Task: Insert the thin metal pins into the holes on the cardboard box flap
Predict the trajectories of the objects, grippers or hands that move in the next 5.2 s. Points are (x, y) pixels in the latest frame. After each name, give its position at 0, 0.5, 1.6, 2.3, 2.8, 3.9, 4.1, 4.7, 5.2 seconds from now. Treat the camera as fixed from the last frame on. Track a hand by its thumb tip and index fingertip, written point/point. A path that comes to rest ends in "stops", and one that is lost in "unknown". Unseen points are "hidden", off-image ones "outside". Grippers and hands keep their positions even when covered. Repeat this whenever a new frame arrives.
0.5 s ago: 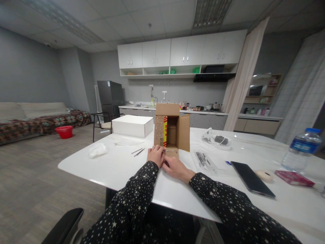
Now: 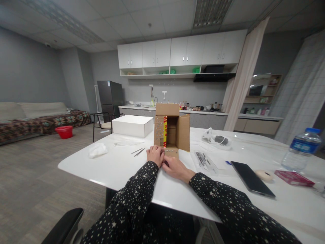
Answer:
left hand: (164, 153)/(163, 152) (164, 153)/(165, 151) (164, 151)/(164, 150) (163, 146)/(163, 145) (166, 152)/(167, 151) (153, 147)/(153, 147) (153, 148)/(154, 148) (154, 149)/(154, 149) (155, 150)/(154, 149)
right hand: (164, 164)/(163, 164) (164, 164)/(163, 164) (164, 164)/(163, 164) (165, 163)/(164, 163) (167, 155)/(167, 153) (165, 165)/(162, 165) (163, 167)/(161, 167) (161, 167)/(161, 166) (168, 156)/(168, 152)

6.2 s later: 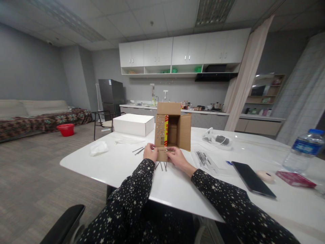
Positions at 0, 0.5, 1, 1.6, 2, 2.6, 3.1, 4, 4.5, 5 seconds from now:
right hand: (167, 153)/(167, 150) (167, 153)/(168, 151) (167, 153)/(166, 149) (167, 152)/(166, 148) (167, 153)/(166, 148) (167, 153)/(165, 148) (166, 154)/(164, 148) (167, 154)/(164, 149) (164, 157)/(161, 154) (162, 164)/(158, 163)

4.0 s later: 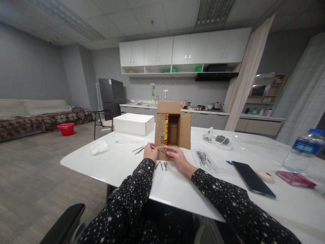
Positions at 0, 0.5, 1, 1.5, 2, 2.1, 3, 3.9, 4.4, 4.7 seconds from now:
right hand: (167, 154)/(164, 148) (164, 156)/(161, 153) (162, 163)/(159, 163) (169, 155)/(167, 150) (170, 154)/(169, 148) (170, 154)/(170, 148) (169, 152)/(169, 149) (169, 152)/(167, 148) (169, 150)/(169, 148) (169, 150)/(169, 149)

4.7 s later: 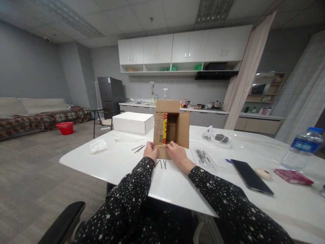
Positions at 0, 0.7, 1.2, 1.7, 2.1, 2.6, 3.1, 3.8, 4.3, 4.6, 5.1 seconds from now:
right hand: (168, 148)/(168, 148) (168, 148)/(167, 148) (169, 148)/(167, 148) (168, 148)/(167, 147) (166, 148)/(165, 148) (167, 149)/(164, 147) (166, 149)/(164, 148) (166, 148)/(164, 146) (164, 150)/(161, 148) (166, 147)/(165, 146) (164, 150)/(161, 149)

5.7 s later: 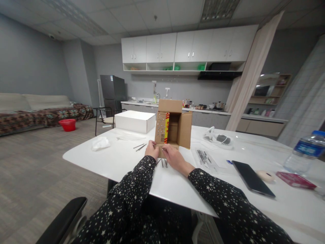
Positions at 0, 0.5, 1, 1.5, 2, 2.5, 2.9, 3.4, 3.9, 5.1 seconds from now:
right hand: (165, 151)/(162, 151) (162, 159)/(159, 159) (164, 164)/(161, 163) (164, 165)/(162, 165) (164, 164)/(162, 165) (163, 159)/(162, 160) (167, 153)/(165, 151) (168, 150)/(167, 145) (169, 150)/(168, 147) (173, 148)/(170, 148)

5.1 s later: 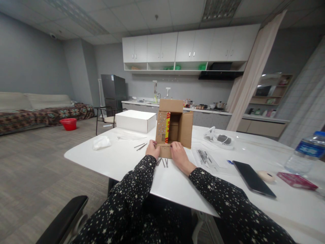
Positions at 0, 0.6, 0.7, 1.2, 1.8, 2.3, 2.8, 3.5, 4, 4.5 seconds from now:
right hand: (173, 148)/(171, 148) (173, 148)/(171, 147) (173, 148)/(171, 147) (173, 148)/(171, 146) (173, 148)/(170, 146) (173, 148)/(170, 146) (170, 148)/(169, 147) (171, 148)/(169, 148) (170, 147)/(168, 147) (162, 158)/(160, 158)

